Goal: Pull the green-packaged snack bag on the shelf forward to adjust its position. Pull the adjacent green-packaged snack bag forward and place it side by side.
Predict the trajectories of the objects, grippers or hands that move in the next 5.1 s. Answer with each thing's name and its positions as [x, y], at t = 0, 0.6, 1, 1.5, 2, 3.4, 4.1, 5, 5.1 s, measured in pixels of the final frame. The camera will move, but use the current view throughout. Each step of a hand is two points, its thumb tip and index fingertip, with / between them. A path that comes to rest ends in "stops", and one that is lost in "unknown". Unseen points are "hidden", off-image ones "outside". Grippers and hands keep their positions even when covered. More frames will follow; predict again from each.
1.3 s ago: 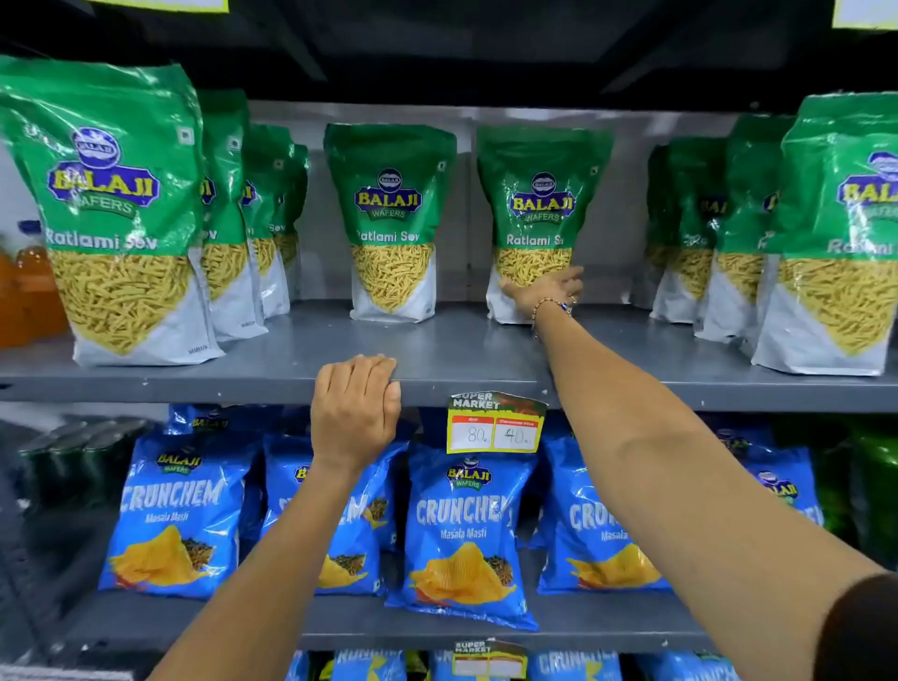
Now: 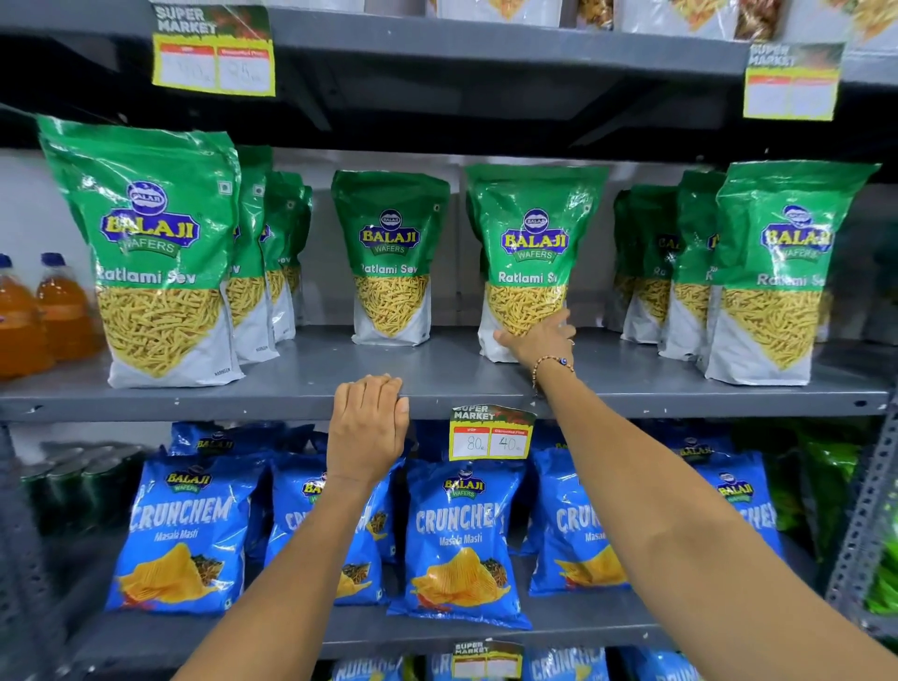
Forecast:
green Balaji Ratlami Sev bag: [532, 260] [545, 260] [550, 261] [556, 261] [556, 260] [541, 260] stops
left hand: [398, 392]/[390, 382] [399, 395]/[390, 385] [399, 395]/[391, 387] [398, 394]/[392, 388] [400, 392]/[392, 388] [400, 396]/[391, 388] [273, 389]/[267, 383] stops
right hand: [495, 332]/[568, 311] [504, 340]/[576, 322] [509, 348]/[586, 326] [511, 356]/[593, 331] [512, 355]/[595, 330] [502, 349]/[579, 328] [375, 326]/[389, 315] [346, 319]/[421, 300] [344, 322]/[421, 302]

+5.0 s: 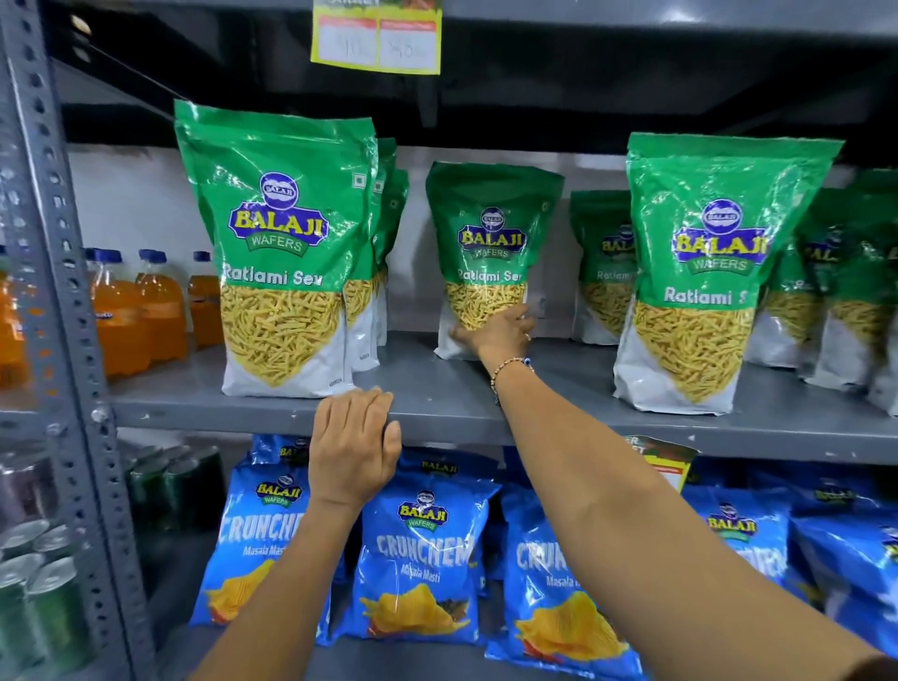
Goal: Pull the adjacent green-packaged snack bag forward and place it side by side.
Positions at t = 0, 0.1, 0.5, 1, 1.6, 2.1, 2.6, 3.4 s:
right hand: [451, 329]/[529, 309] [451, 332]/[531, 312] [444, 348]/[527, 325] [443, 361]/[538, 336] [444, 370]/[551, 338] [443, 372]/[551, 342] [443, 372]/[544, 345] [442, 365]/[546, 335]

